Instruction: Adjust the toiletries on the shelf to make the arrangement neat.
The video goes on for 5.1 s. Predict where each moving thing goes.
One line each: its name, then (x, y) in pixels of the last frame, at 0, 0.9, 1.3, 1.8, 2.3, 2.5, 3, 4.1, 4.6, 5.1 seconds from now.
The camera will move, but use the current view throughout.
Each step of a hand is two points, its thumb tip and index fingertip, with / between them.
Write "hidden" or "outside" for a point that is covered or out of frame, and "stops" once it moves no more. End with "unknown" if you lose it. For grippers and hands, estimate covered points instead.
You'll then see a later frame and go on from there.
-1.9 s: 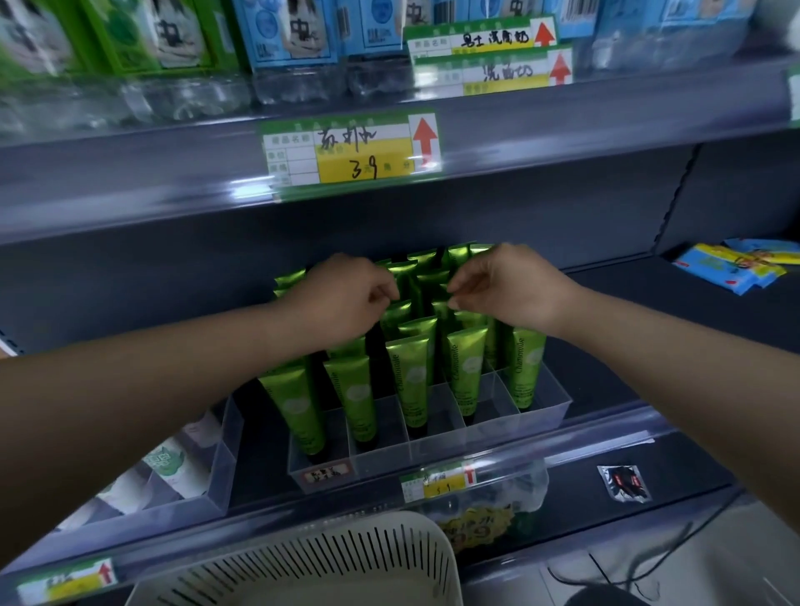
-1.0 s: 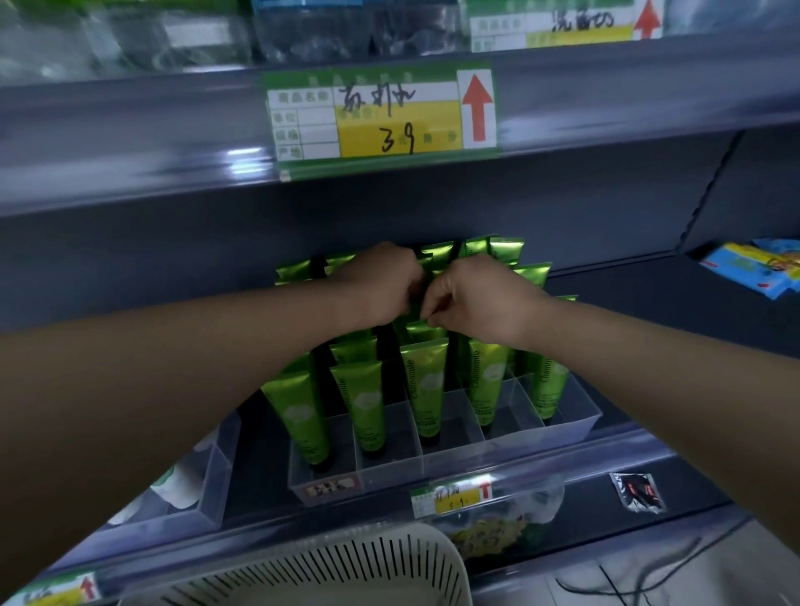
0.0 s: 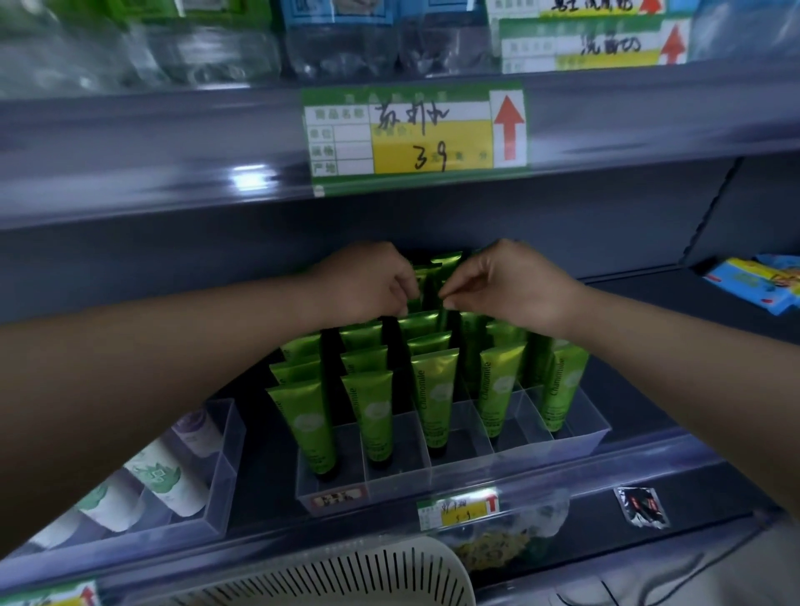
green hand cream tube: hidden (406, 299) (408, 296) (426, 300) (410, 305) stops
left hand: (400, 306)/(415, 293) (404, 260)/(402, 259) (409, 294)/(408, 283) (401, 280)/(406, 277) (397, 277)/(397, 281) (395, 278)/(396, 284) (384, 252)/(391, 243) (385, 251)/(384, 255) (390, 256)/(383, 259) (416, 229)/(425, 215)
right hand: (442, 304)/(437, 297) (421, 275)/(402, 270) (449, 286)/(420, 288) (427, 294)/(415, 287) (409, 301)/(400, 293) (405, 304)/(396, 296) (432, 243)/(420, 241) (405, 264)/(393, 266) (402, 269)/(389, 264) (471, 236)/(459, 236)

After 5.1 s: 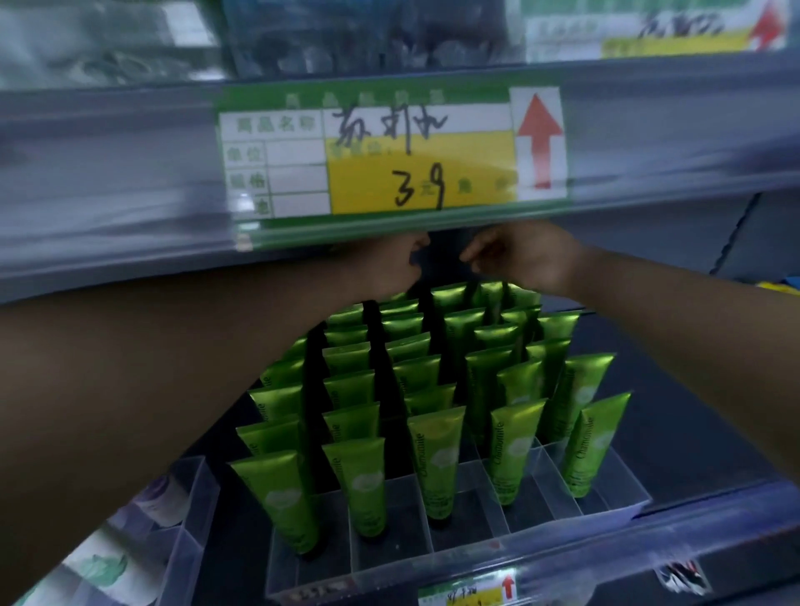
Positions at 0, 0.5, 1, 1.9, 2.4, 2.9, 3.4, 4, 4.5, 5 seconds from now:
green hand cream tube: (496, 336) (496, 336) (496, 336) (496, 336) (492, 337) (488, 336) (469, 340) (475, 341) hidden hidden
left hand: (414, 259)/(424, 243) (443, 287)/(450, 281) (439, 277)/(436, 278) (431, 269)/(446, 258) (462, 315)/(467, 301) (453, 313)/(461, 304) (448, 314)/(456, 311) (436, 291)/(453, 291) (482, 350)/(483, 340) (474, 344)/(484, 335)
right hand: (476, 267)/(463, 265) (487, 288)/(462, 292) (459, 293)/(448, 291) (483, 274)/(472, 264) (503, 327)/(491, 322) (498, 322)/(487, 319) (478, 329)/(465, 326) (516, 313)/(500, 307) (527, 361)/(515, 353) (515, 369)/(501, 364)

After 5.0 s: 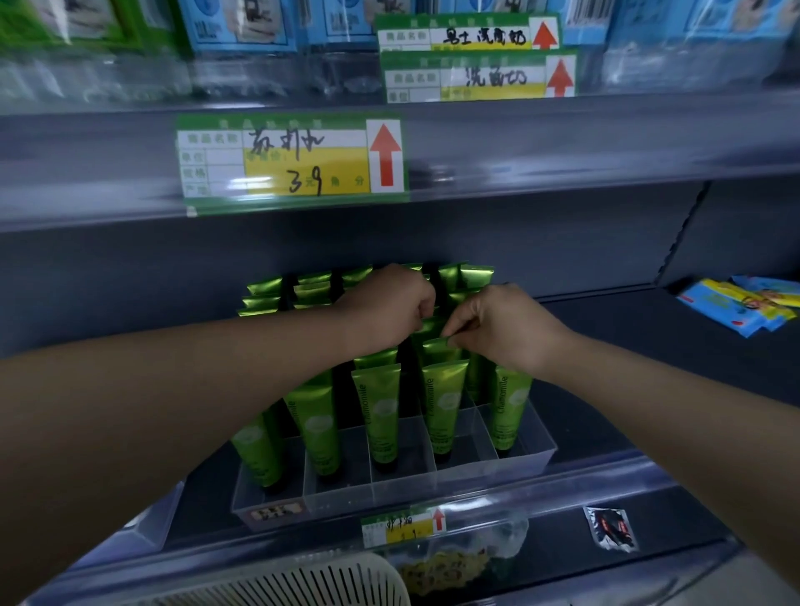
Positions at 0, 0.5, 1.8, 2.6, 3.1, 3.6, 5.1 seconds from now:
green hand cream tube: hidden hidden (503, 347) (488, 357) stops
left hand: (419, 317)/(429, 310) (418, 319)/(426, 316) (474, 313)/(490, 307) (470, 308)/(488, 309) (470, 309)/(484, 303) (464, 299)/(468, 294) (455, 289)/(469, 285)
right hand: (449, 338)/(439, 334) (439, 344)/(431, 339) (525, 335)/(517, 333) (505, 339)/(499, 336) (522, 337)/(520, 332) (522, 370)/(517, 362) (502, 299)/(496, 300)

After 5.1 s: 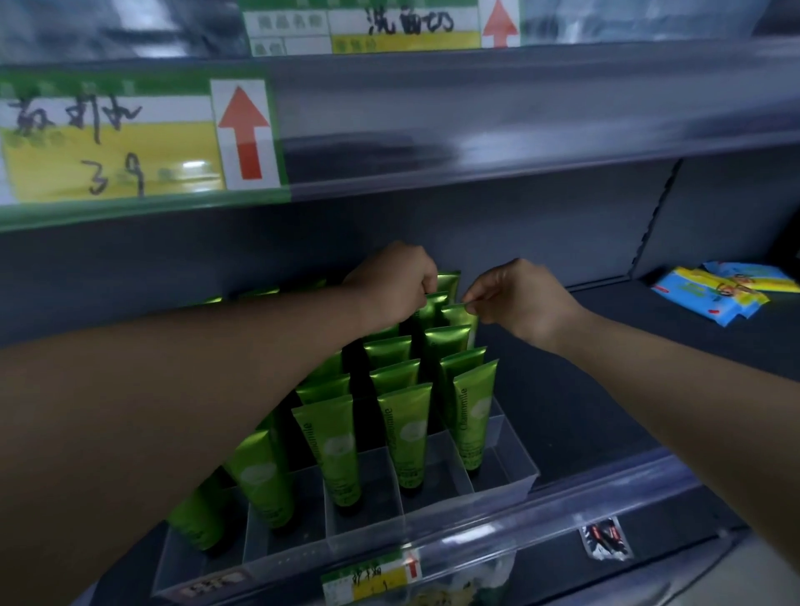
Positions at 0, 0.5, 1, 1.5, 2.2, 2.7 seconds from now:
green hand cream tube: (459, 319) (438, 314) stops
green hand cream tube: (446, 284) (446, 284) (446, 284) (446, 284) (425, 283) (418, 283)
left hand: (417, 297)/(433, 291) (414, 285)/(432, 288) (416, 291)/(430, 287) (397, 258)/(413, 244) (397, 266)/(417, 267) (394, 262)/(414, 262)
right hand: (470, 305)/(463, 307) (447, 306)/(441, 303) (438, 309)/(433, 303) (461, 266)/(454, 262) (440, 280)/(434, 279) (432, 279)/(421, 275)

